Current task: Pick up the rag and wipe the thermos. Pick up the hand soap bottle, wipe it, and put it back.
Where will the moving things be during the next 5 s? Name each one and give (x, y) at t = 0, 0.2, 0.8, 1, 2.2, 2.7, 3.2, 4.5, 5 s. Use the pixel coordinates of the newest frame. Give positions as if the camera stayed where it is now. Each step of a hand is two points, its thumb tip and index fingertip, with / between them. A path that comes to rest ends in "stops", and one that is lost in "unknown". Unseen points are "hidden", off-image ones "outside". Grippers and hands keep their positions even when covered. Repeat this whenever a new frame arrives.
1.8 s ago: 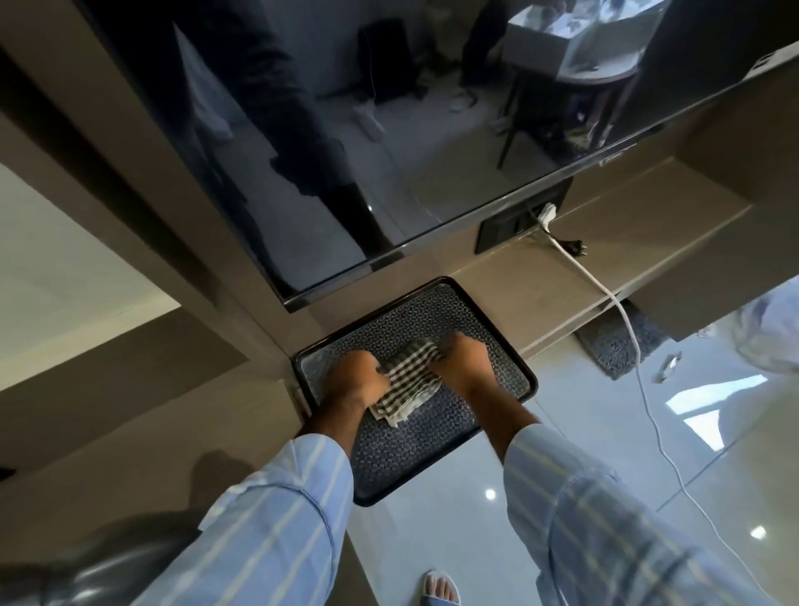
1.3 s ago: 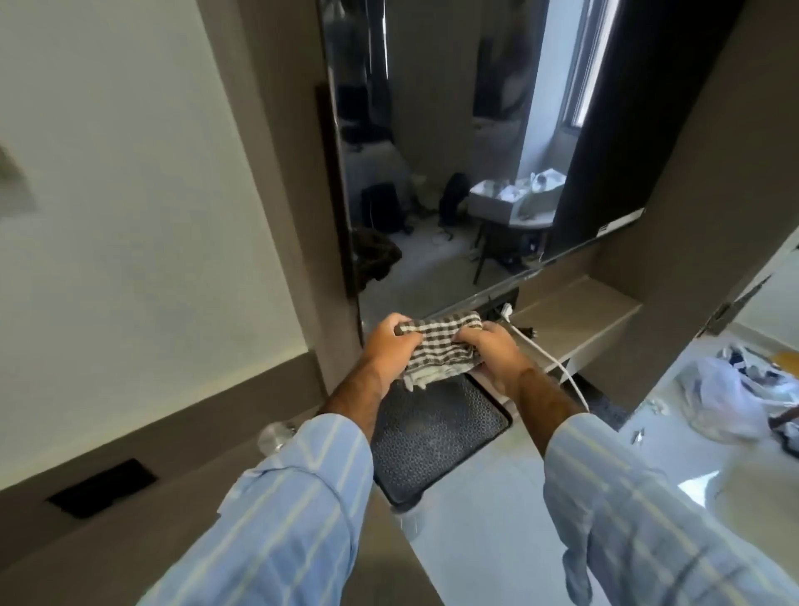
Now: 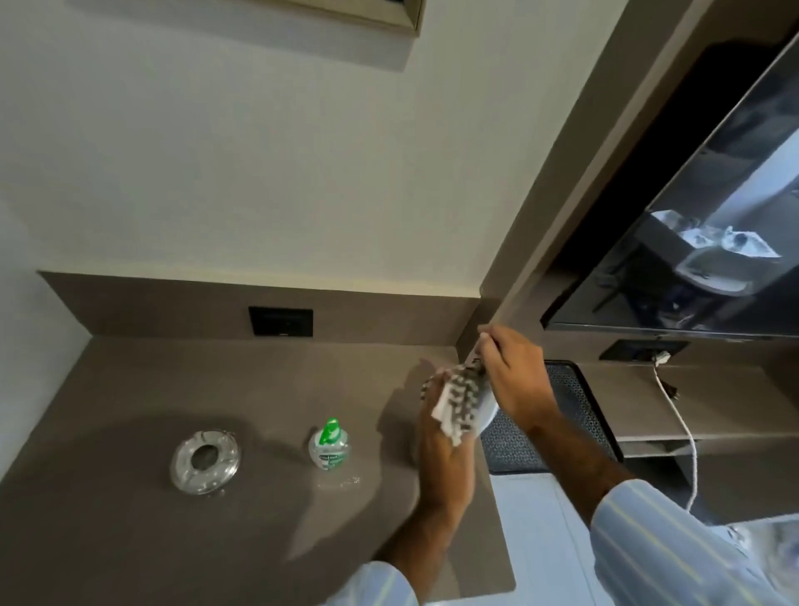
black and white checkered rag: (457, 400) (439, 362) (440, 416) (425, 404) (419, 395) (251, 348) (333, 429) (337, 315) (296, 311)
hand soap bottle with green pump: (330, 447) (330, 447) (330, 447) (330, 447) (330, 447) (330, 447) hidden (345, 374) (347, 336)
left hand: (459, 399)/(451, 381) (453, 366)/(452, 361) (451, 420)/(433, 396) (450, 408)/(433, 385) (433, 405)/(426, 384) (257, 347)/(252, 338) (307, 453)/(338, 404) (346, 338)/(341, 312) (315, 329)/(337, 326)
right hand: (486, 334)/(477, 341) (486, 333)/(476, 329) (482, 331)/(474, 323) (476, 332)/(470, 323) (472, 344)/(470, 362) (379, 406)/(378, 396) (322, 439)/(326, 420) (349, 344)/(335, 336) (331, 318)/(338, 305)

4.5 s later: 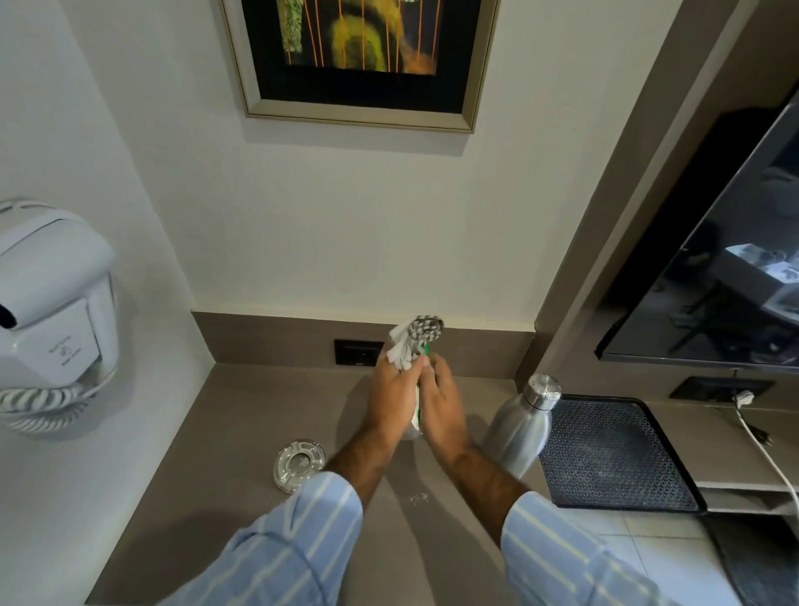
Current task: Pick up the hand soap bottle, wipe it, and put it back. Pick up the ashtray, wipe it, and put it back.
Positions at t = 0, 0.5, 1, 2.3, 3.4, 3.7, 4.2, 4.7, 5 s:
black and white checkered rag: (415, 340) (386, 335) (403, 326) (375, 433) (370, 601) (385, 488) (371, 501) (269, 441) (276, 452)
hand soap bottle with green pump: (418, 390) (421, 357) (422, 344) (436, 400) (423, 444) (407, 441) (391, 455) stops
left hand: (421, 358)/(417, 338) (400, 349)/(414, 348) (415, 339)/(412, 325) (366, 446)/(363, 440) (374, 581)/(378, 573) (385, 481)/(395, 474) (371, 492)/(377, 484) (275, 441)/(275, 440) (281, 445)/(284, 444)
right hand: (423, 363)/(411, 358) (411, 340)/(414, 332) (433, 322)/(426, 312) (429, 418)/(436, 389) (420, 471)/(426, 435) (404, 470)/(403, 444) (408, 487)/(410, 464) (331, 467)/(322, 478) (322, 440)/(301, 456)

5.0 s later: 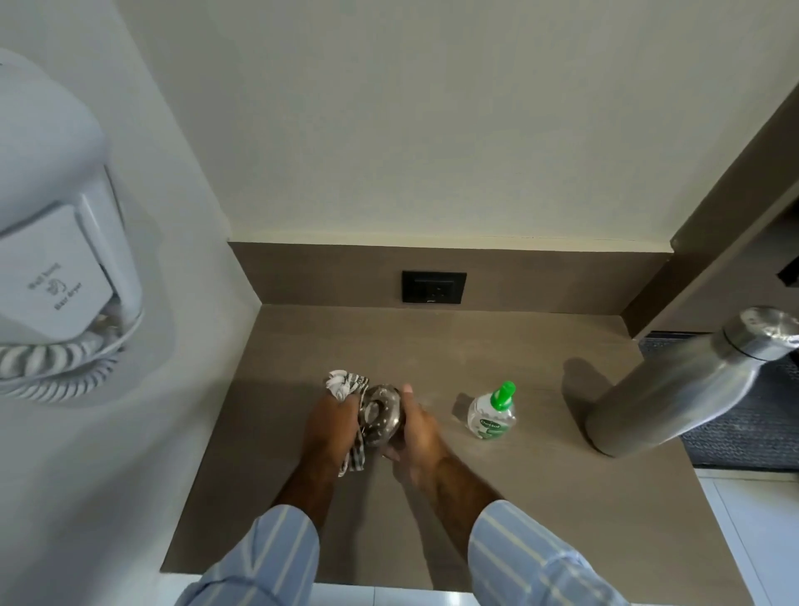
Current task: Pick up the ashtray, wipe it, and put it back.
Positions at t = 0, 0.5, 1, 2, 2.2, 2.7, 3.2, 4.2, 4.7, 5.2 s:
black and white checkered rag: (348, 406) (362, 395) (342, 338) (376, 332) (355, 375) (372, 374) (359, 339) (310, 417) (403, 375) (364, 483)
round steel ashtray: (380, 415) (385, 396) (359, 384) (384, 363) (390, 358) (405, 362) (387, 361) (436, 303) (449, 314) (409, 323)
left hand: (354, 398)/(356, 397) (372, 387)/(374, 383) (345, 351)/(346, 343) (377, 338)/(388, 334) (361, 381)/(369, 366) (378, 373)/(389, 363) (371, 344)/(384, 337) (338, 433)/(325, 415) (425, 408)/(422, 382) (343, 511)/(348, 487)
right hand: (403, 392)/(377, 410) (401, 366)/(351, 380) (368, 351)/(330, 361) (385, 342)/(358, 340) (392, 318)/(345, 348) (406, 328)/(360, 350) (394, 322)/(352, 340) (452, 261)/(420, 286) (464, 274)/(431, 290) (420, 287)/(398, 302)

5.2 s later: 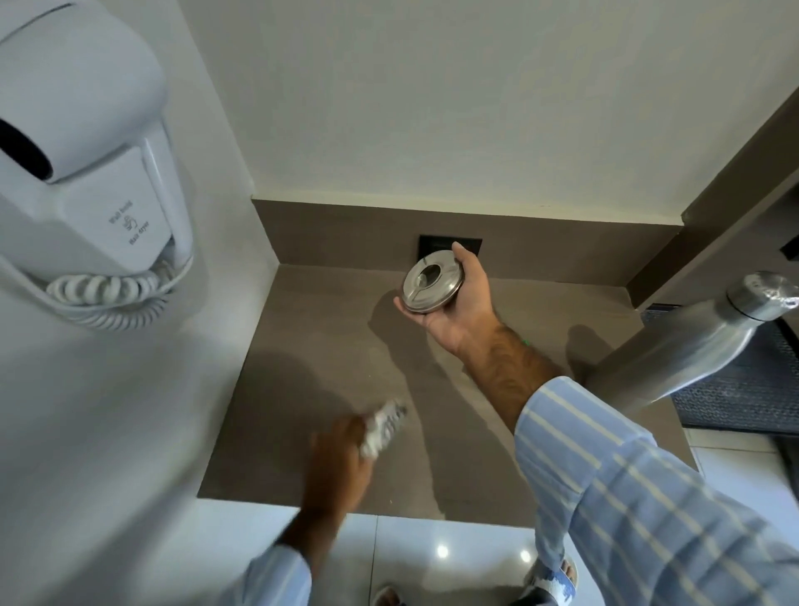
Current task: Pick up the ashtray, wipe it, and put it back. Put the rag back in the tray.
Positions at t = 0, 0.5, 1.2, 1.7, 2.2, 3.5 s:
black and white checkered rag: (382, 427) (362, 400) (345, 392) (363, 391) (383, 290) (797, 352)
round steel ashtray: (432, 281) (423, 319) (392, 357) (382, 362) (380, 385) hidden
left hand: (364, 451)/(368, 431) (370, 444)/(385, 408) (337, 369)/(339, 365) (358, 358)/(362, 363) (373, 253)/(390, 262) (784, 341)/(735, 331)
right hand: (444, 247)/(420, 263) (423, 296)/(411, 301) (401, 352)/(404, 353) (385, 373)/(398, 382) (380, 307)/(382, 314) outside

